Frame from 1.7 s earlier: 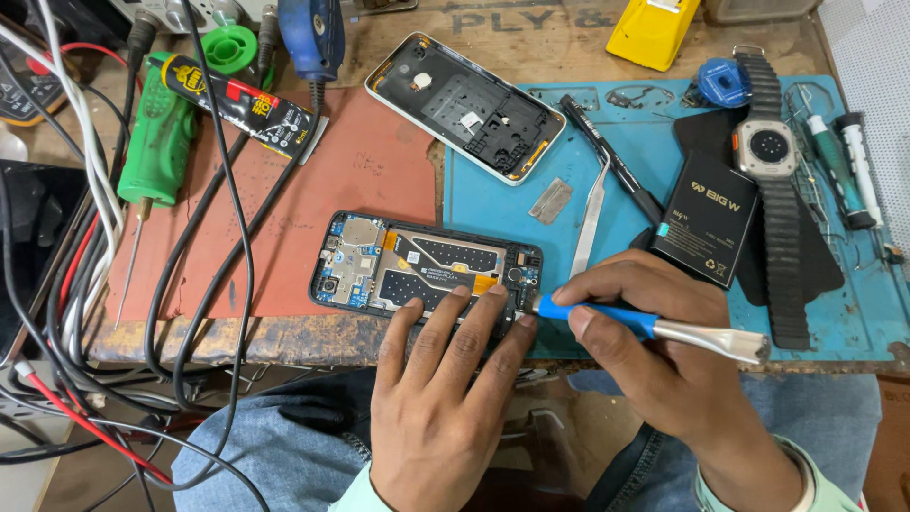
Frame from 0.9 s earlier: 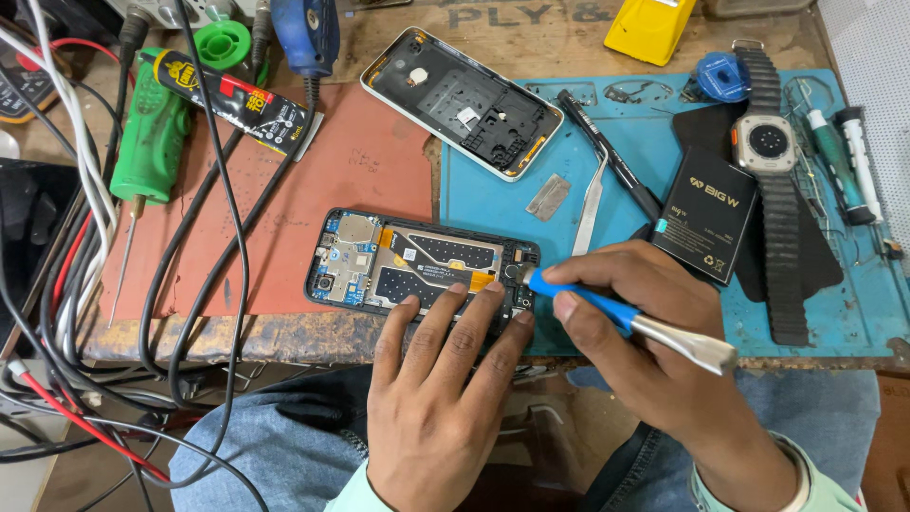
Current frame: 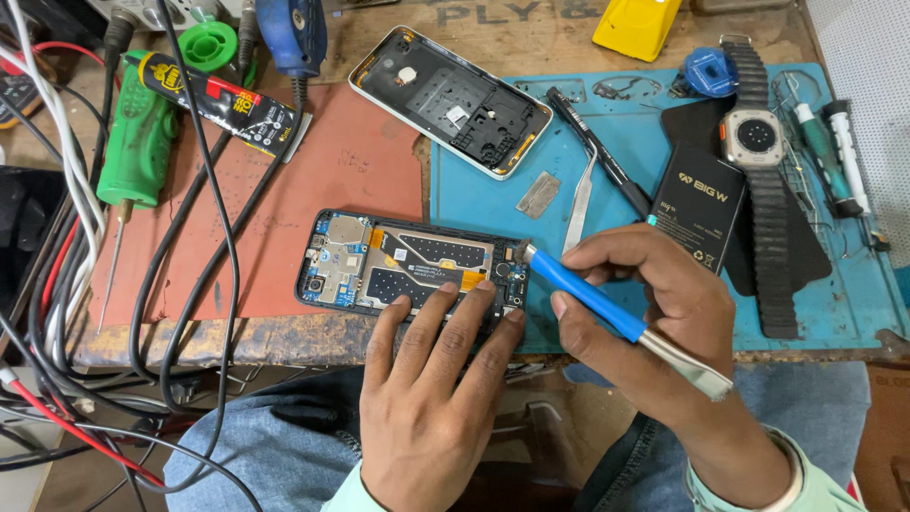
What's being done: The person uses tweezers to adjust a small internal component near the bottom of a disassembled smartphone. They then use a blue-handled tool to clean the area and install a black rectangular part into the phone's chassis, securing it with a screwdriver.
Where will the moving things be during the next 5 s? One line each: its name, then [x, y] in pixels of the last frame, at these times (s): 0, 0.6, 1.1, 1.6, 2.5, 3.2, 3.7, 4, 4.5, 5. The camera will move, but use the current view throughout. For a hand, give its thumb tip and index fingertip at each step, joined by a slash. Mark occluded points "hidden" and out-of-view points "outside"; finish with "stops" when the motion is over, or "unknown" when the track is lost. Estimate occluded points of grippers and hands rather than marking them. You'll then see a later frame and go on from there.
blue-handled brush: [630, 326] [613, 296] [611, 300] [664, 292] [634, 290] [675, 259] [656, 274] [646, 270] [615, 290] [746, 201]
left hand: [489, 362]/[514, 310] [490, 360]/[512, 310] [491, 361]/[511, 310] [493, 360]/[512, 310] [493, 360]/[513, 309] [519, 384]/[508, 312] [466, 350]/[420, 302] [468, 353]/[420, 306] stops
right hand: [560, 306]/[577, 269] [543, 287]/[556, 260] [536, 293]/[552, 268] [585, 268]/[602, 257] [567, 273]/[580, 233] [583, 280]/[590, 258] [567, 288]/[570, 263] [560, 292]/[563, 266] [550, 288]/[549, 261] [845, 180]/[837, 187]

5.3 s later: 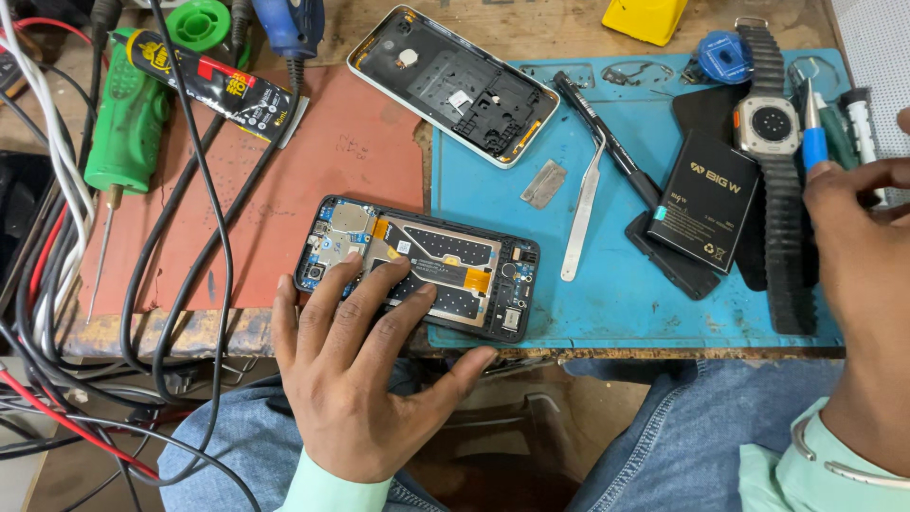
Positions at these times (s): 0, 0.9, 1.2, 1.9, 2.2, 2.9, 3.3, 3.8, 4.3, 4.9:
curved metal tweezers: [584, 206] [610, 221] [611, 217] [608, 216] [602, 226] [639, 229] [631, 211] [665, 265] [661, 322] [634, 321]
black marker pen: [609, 141] [631, 126] stops
left hand: [479, 349]/[424, 296] [485, 355]/[424, 294] [485, 355]/[425, 294] [481, 354]/[424, 295] [479, 354]/[424, 298] [479, 353]/[425, 296] [480, 353]/[426, 294] [481, 352]/[427, 294] [478, 350]/[426, 295] [498, 354]/[492, 322]
right hand: [836, 168]/[884, 156] [570, 237]/[603, 234] [590, 238]/[612, 227] [588, 247]/[599, 228] [575, 244]/[608, 210] [637, 243]/[644, 210] [660, 237]/[678, 224] [606, 265]/[604, 243] [602, 304]/[611, 279] [568, 309]/[567, 276]

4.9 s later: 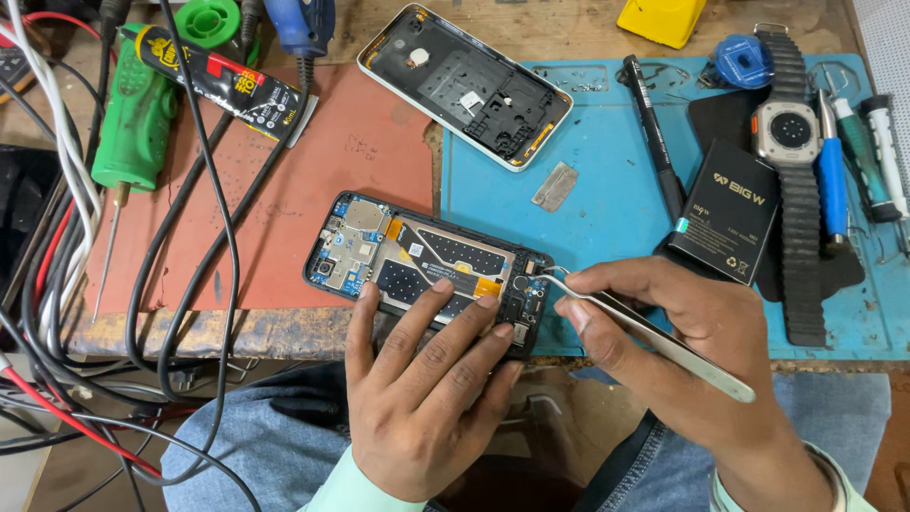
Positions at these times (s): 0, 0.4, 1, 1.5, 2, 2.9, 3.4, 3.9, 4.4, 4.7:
curved metal tweezers: [647, 333] [634, 339] [636, 343] [651, 337] [861, 219] [904, 217] [872, 202] stops
black rectangular speaker module: [682, 259] [682, 259] [682, 259] [682, 259] [682, 259] [682, 259] [702, 278] [560, 407] [525, 434] [528, 438]
left hand: [506, 361]/[501, 329] [508, 359]/[499, 329] [510, 359]/[501, 330] [505, 359]/[499, 331] [505, 359]/[498, 331] [505, 362]/[498, 334] [505, 362]/[498, 332] [547, 420]/[492, 349] [510, 444]/[482, 398] [511, 443]/[485, 391]
right hand: [579, 317]/[578, 283] [569, 328]/[568, 284] [564, 333]/[561, 299] [568, 316]/[565, 278] [847, 223]/[836, 215] [831, 196]/[854, 186] [693, 302]/[732, 274] [594, 394]/[592, 382] [558, 437]/[558, 432] [562, 438]/[568, 439]

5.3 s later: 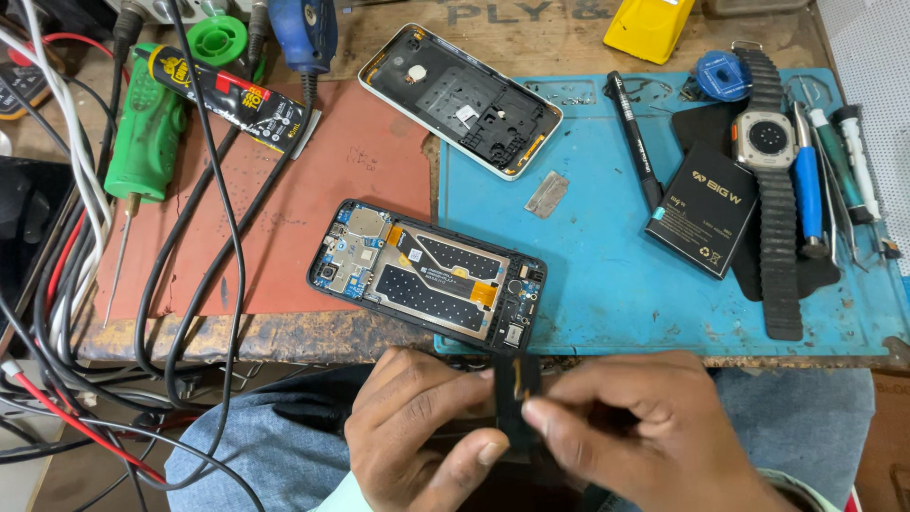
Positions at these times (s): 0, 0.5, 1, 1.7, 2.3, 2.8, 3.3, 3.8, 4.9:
blue-handled brush: [808, 176] [808, 176] [808, 176] [815, 176] [843, 170] [770, 208] [618, 214] [657, 211] [663, 227]
opened smartphone chassis: [427, 277] [427, 277] [409, 267] stops
black rectangular speaker module: [518, 407] [569, 303] [543, 290] stops
left hand: [514, 432]/[484, 373] [552, 395]/[563, 357] [548, 373]/[540, 336] [531, 375]/[555, 326] [529, 374]/[554, 326] stops
right hand: [542, 415]/[552, 410] [577, 321]/[595, 316] [680, 253]/[700, 248] [826, 219]/[860, 202] [831, 211]/[887, 177] [675, 274]/[699, 230] [569, 255]/[588, 225] [580, 242]/[597, 213] [578, 257]/[598, 229]

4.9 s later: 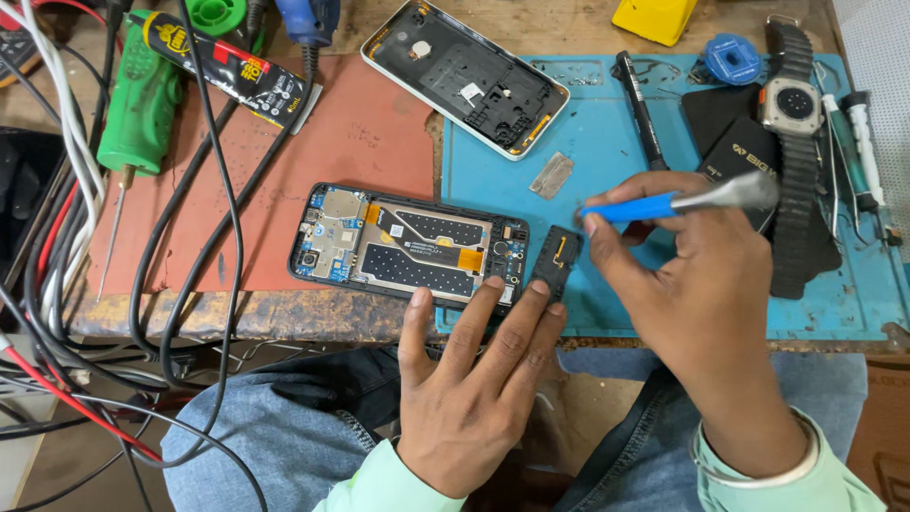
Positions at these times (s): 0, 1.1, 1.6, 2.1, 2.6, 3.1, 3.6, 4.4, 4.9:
blue-handled brush: [671, 205] [677, 233] [683, 237] [684, 253] [685, 263] [719, 255] [695, 270] [841, 187] [761, 186]
left hand: [535, 358]/[551, 304] [533, 359]/[551, 304] [534, 358]/[551, 306] [533, 361]/[551, 310] [539, 363]/[554, 313] [533, 362]/[553, 311] [535, 365]/[552, 313] [533, 364]/[553, 313] [561, 371]/[552, 318]
right hand: [584, 238]/[604, 210] [584, 243]/[615, 221] [592, 244]/[616, 222] [583, 275]/[606, 251] [588, 276]/[603, 256] [616, 251]/[631, 239] [601, 263]/[617, 249] [766, 206]/[784, 221] [685, 222]/[720, 202]

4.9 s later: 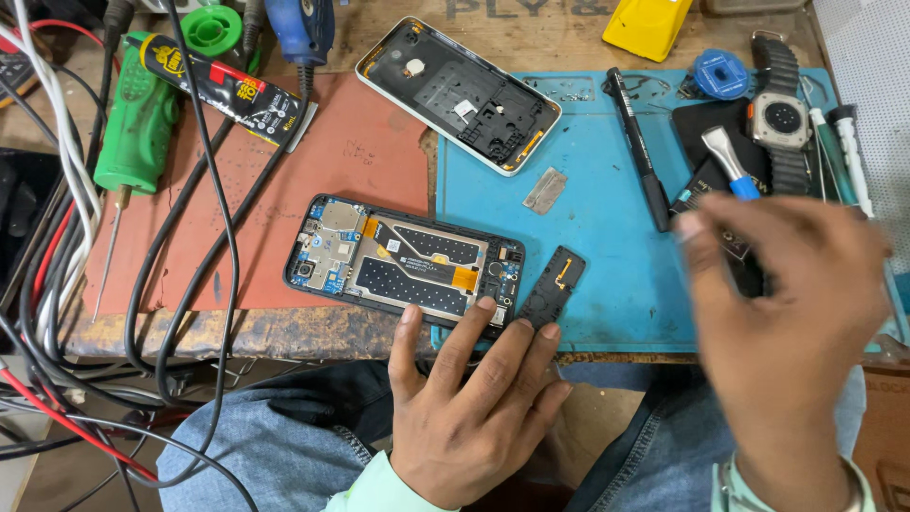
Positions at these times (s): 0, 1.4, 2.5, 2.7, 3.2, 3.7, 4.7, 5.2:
black rectangular speaker module: [552, 290] [558, 293] [488, 396] [494, 400] [523, 292] [503, 286] stops
left hand: [558, 384]/[548, 331] [550, 378]/[543, 338] [513, 510]/[397, 338] outside/[446, 333] [494, 362]/[451, 301] [474, 346]/[444, 294] [476, 350]/[465, 323] [491, 373]/[481, 318]
right hand: [677, 235]/[711, 215] [572, 304]/[604, 267] [529, 508]/[550, 339] [534, 502]/[552, 337] [519, 357]/[544, 270] [502, 355]/[515, 277] [501, 356]/[507, 286] [500, 362]/[504, 289]

